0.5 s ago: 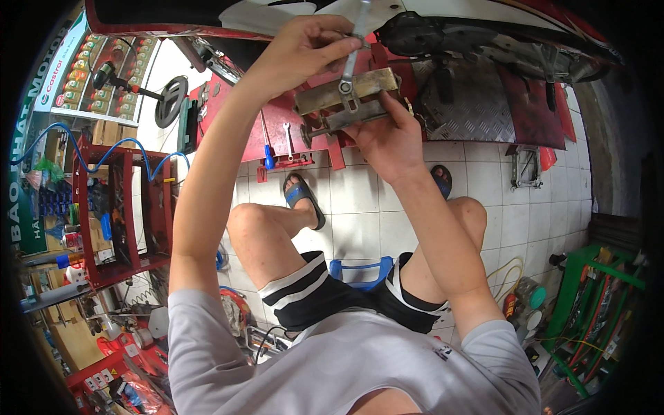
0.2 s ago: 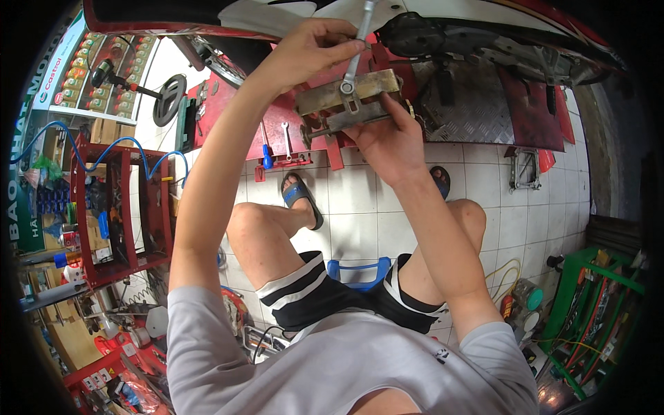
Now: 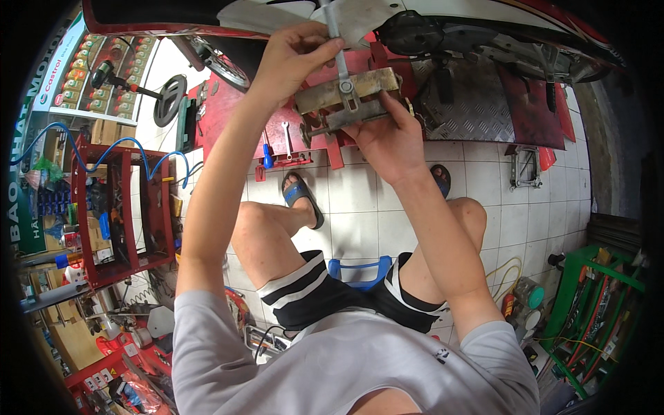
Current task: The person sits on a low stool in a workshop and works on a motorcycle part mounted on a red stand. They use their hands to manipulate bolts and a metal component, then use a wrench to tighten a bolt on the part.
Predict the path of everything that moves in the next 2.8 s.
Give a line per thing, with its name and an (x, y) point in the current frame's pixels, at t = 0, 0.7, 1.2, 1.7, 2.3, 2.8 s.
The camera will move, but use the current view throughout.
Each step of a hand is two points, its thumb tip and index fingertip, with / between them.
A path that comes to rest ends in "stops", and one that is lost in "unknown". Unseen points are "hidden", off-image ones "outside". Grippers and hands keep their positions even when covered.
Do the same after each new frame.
silver ring wrench: (336, 44) (316, 127) (390, 116) (352, 49) (294, 89) (297, 81)
left hand: (339, 44)/(338, 40) (327, 127)/(316, 120) (380, 127)/(380, 113) (361, 47)/(344, 50) (308, 79)/(306, 83) (312, 70)/(310, 73)

